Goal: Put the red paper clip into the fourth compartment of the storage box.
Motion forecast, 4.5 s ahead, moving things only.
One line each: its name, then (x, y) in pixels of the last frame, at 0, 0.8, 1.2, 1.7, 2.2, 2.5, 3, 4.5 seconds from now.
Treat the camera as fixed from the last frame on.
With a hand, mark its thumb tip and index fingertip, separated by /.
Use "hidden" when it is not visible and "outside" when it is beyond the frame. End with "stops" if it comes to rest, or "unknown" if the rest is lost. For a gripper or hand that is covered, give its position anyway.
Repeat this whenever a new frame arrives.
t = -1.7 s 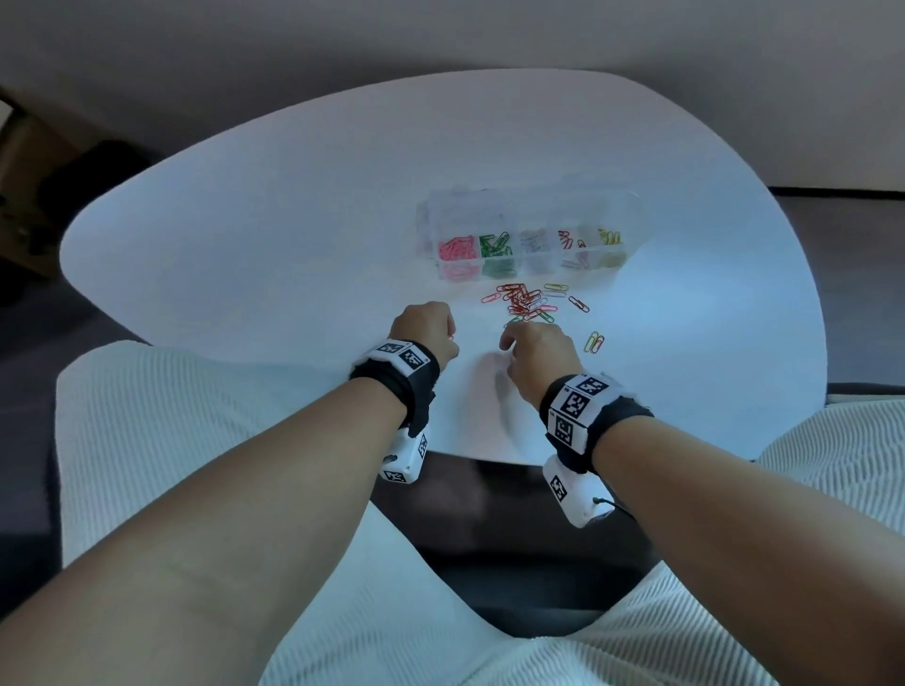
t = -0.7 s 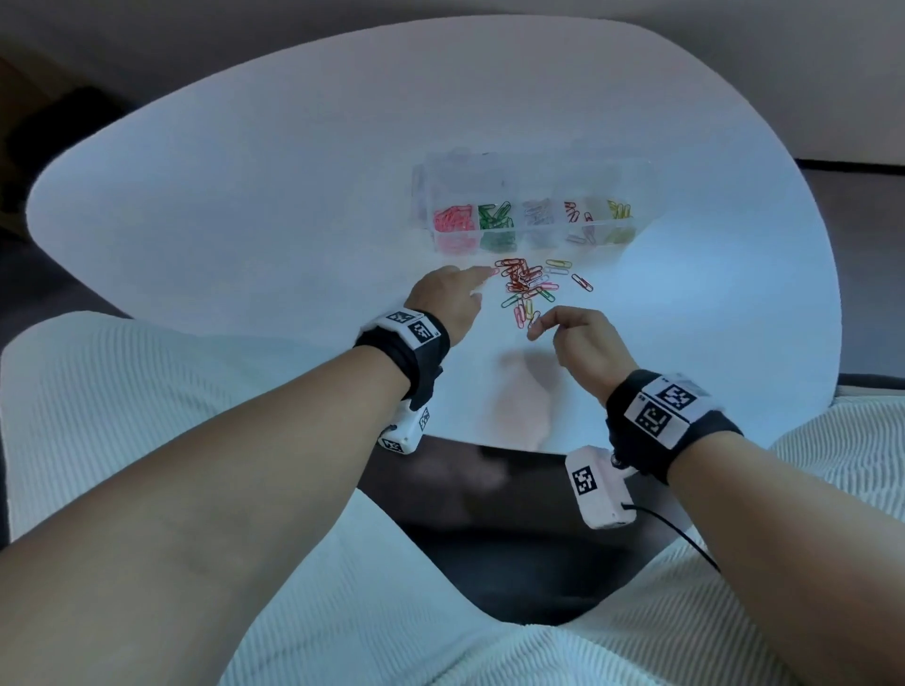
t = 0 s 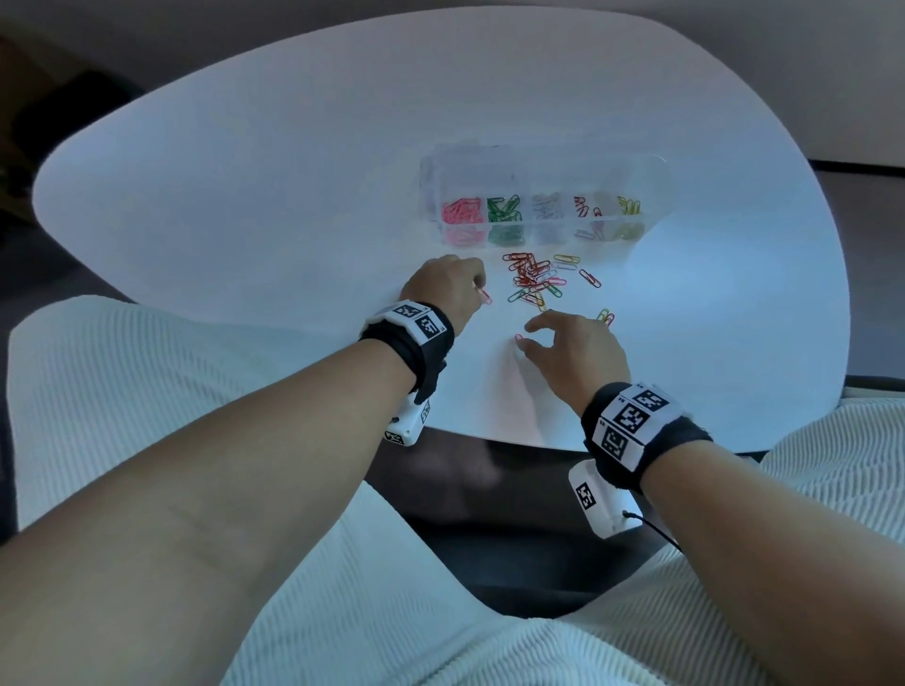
pink paper clip: (484, 294) (499, 308) hidden hidden hidden hidden hidden hidden
pink paper clip: (519, 338) (563, 343) hidden hidden hidden hidden hidden hidden
left hand: (480, 288)/(478, 279) (497, 316)/(484, 314) (483, 298)/(467, 310) (489, 275)/(477, 259) (471, 228)/(482, 219) (444, 179)/(448, 192) (454, 159)/(468, 160) (547, 279)/(547, 284)
right hand: (521, 333)/(525, 328) (560, 335)/(571, 334) (564, 274)/(560, 277) (570, 288)/(584, 302) (556, 224)/(563, 221) (492, 182)/(496, 184) (557, 117)/(523, 153) (602, 273)/(606, 275)

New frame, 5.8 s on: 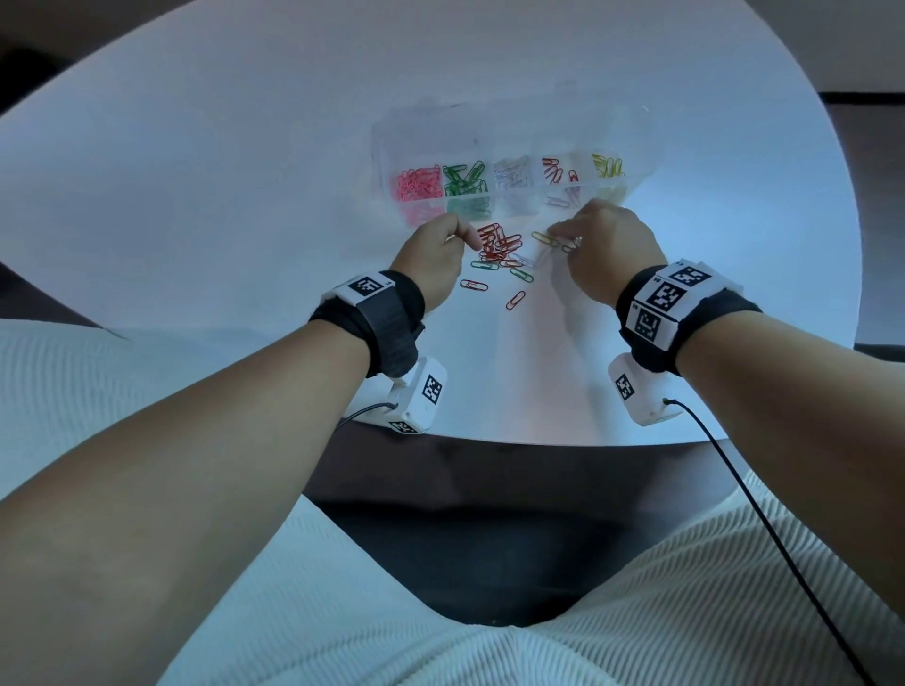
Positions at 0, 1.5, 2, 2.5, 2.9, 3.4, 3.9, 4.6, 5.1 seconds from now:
left hand: (447, 246)/(479, 250) (529, 186)/(522, 202) (619, 95)/(604, 101) (614, 134)/(640, 118) (529, 297)/(540, 284) (503, 316)/(515, 317) (504, 328)/(509, 323) (500, 336)/(514, 328) (433, 267)/(447, 273)
right hand: (575, 247)/(548, 234) (608, 131)/(604, 117) (699, 112)/(682, 107) (635, 229)/(630, 218) (613, 301)/(605, 290) (592, 292)/(585, 274) (586, 292)/(578, 272) (590, 291)/(590, 271) (623, 266)/(618, 257)

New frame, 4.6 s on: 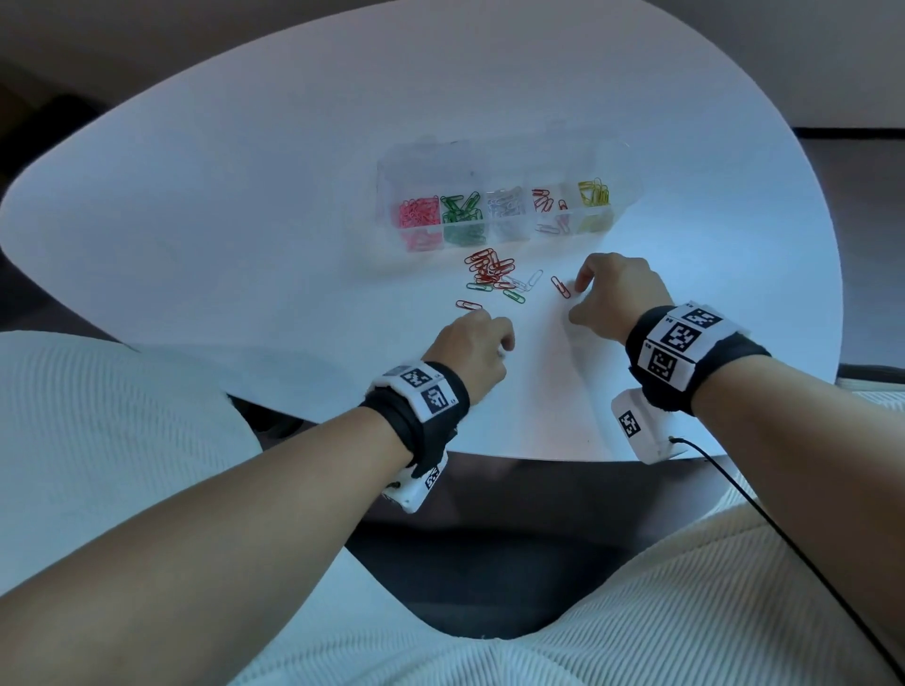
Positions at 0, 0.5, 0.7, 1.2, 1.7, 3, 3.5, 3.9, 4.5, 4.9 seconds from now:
left hand: (493, 353)/(506, 346) (429, 287)/(441, 292) (473, 305)/(472, 298) (462, 325)/(456, 324) (431, 279)/(424, 286) (478, 255)/(477, 247) (458, 256)/(456, 270) (444, 216)/(441, 205) (580, 275)/(584, 262) (579, 286)/(570, 278)
right hand: (578, 312)/(578, 293) (608, 288)/(603, 279) (574, 273)/(568, 281) (560, 303)/(577, 299) (568, 295)/(576, 304) (524, 252)/(519, 260) (539, 220)/(534, 250) (539, 213)/(507, 239) (620, 171)/(580, 235) (614, 178)/(585, 235)

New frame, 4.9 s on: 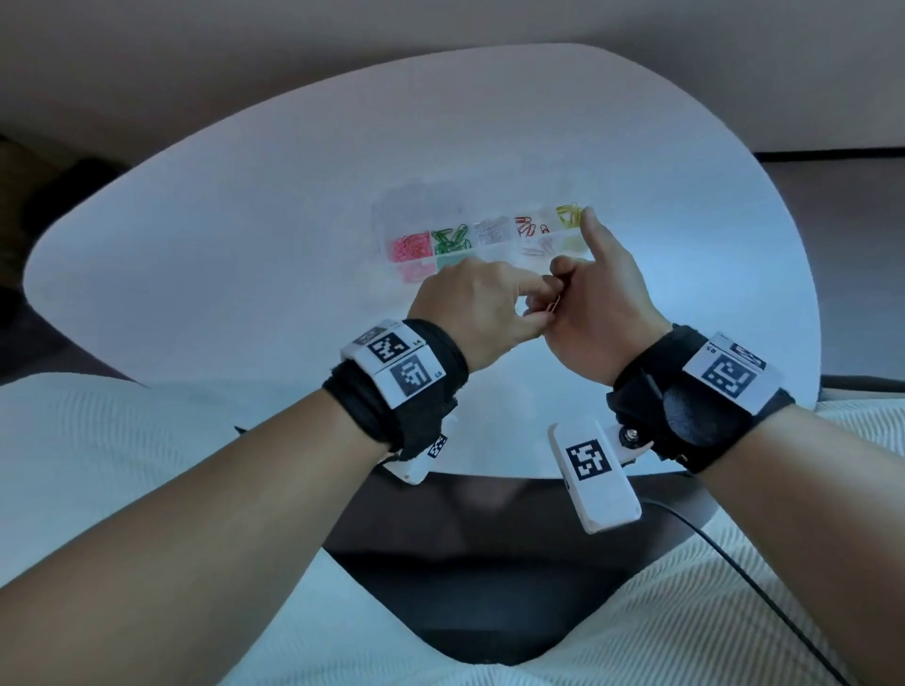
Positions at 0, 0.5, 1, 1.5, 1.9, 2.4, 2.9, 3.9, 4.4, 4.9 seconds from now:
pink paper clip: hidden hidden (539, 290) (552, 270) hidden hidden hidden hidden hidden hidden
bunch of red paper clips: hidden hidden hidden hidden hidden hidden (503, 215) (526, 224) stops
left hand: (557, 308)/(550, 302) (550, 299)/(543, 292) (547, 292)/(548, 284) (547, 267)/(549, 273) (506, 222)/(498, 230) (461, 194)/(461, 216) (495, 186)/(513, 188) (456, 295)/(465, 295) (456, 298)/(455, 300) (431, 295)/(435, 301)
right hand: (582, 211)/(560, 262) (578, 202)/(564, 265) (582, 203)/(550, 260) (585, 215)/(545, 244) (581, 234)/(573, 268) (541, 283)/(541, 301) (571, 150)/(539, 192) (518, 289)/(498, 291) (488, 303)/(482, 305) (511, 289)/(513, 276)

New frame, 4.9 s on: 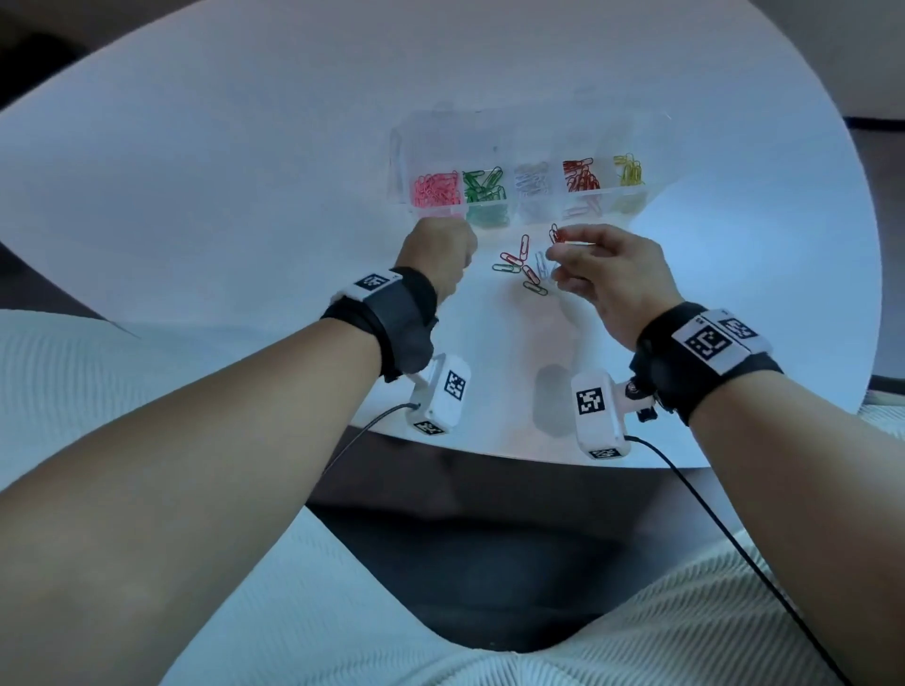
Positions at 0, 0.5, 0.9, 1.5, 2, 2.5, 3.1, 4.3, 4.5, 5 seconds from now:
left hand: (461, 250)/(466, 259) (509, 222)/(501, 250) (509, 241)/(511, 241) (449, 282)/(438, 290) (450, 260)/(454, 237) (486, 258)/(471, 283) (479, 255)/(503, 256) (587, 137)/(608, 128) (540, 166)/(568, 169) (516, 276)/(526, 267)
right hand: (555, 252)/(558, 237) (546, 227)/(533, 243) (536, 248)/(536, 247) (557, 242)/(570, 239) (566, 243)/(564, 259) (532, 269)/(536, 267) (570, 255)/(578, 254) (709, 115)/(686, 120) (649, 203)/(625, 196) (559, 264)/(549, 267)

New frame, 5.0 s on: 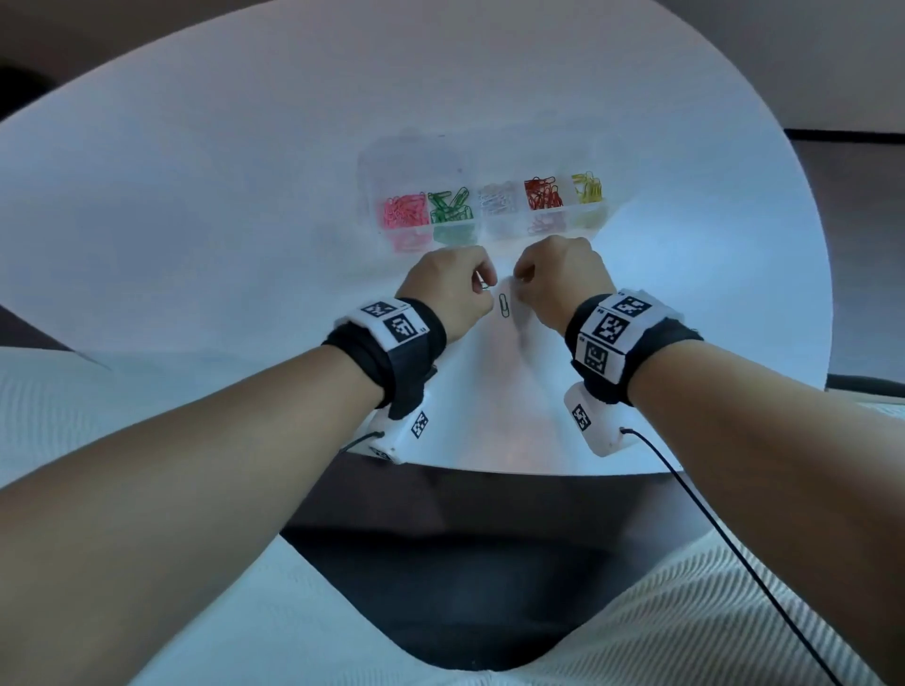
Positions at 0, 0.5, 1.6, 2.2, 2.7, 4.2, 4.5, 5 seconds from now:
clear plastic storage box: (488, 187) (488, 187) (488, 187) (488, 187) (488, 187) (488, 187) (488, 187) (497, 236)
green paper clip: (503, 304) (503, 304) (493, 313) (514, 332) (516, 326) hidden hidden hidden
white paper clip: (516, 286) hidden hidden (565, 311) hidden hidden hidden hidden
bunch of red paper clips: (543, 192) (543, 192) (543, 192) (543, 192) (543, 192) (543, 192) (543, 192) (548, 243)
left hand: (483, 293)/(492, 284) (471, 291)/(482, 287) (483, 317)/(470, 314) (493, 316)/(500, 302) (504, 324)/(490, 324) unknown
right hand: (526, 280)/(516, 282) (628, 278)/(625, 272) (570, 318)/(590, 308) (566, 257)/(537, 277) (587, 258)/(570, 288) (566, 125)/(549, 78) (618, 145)/(614, 154) (627, 184)/(611, 191)

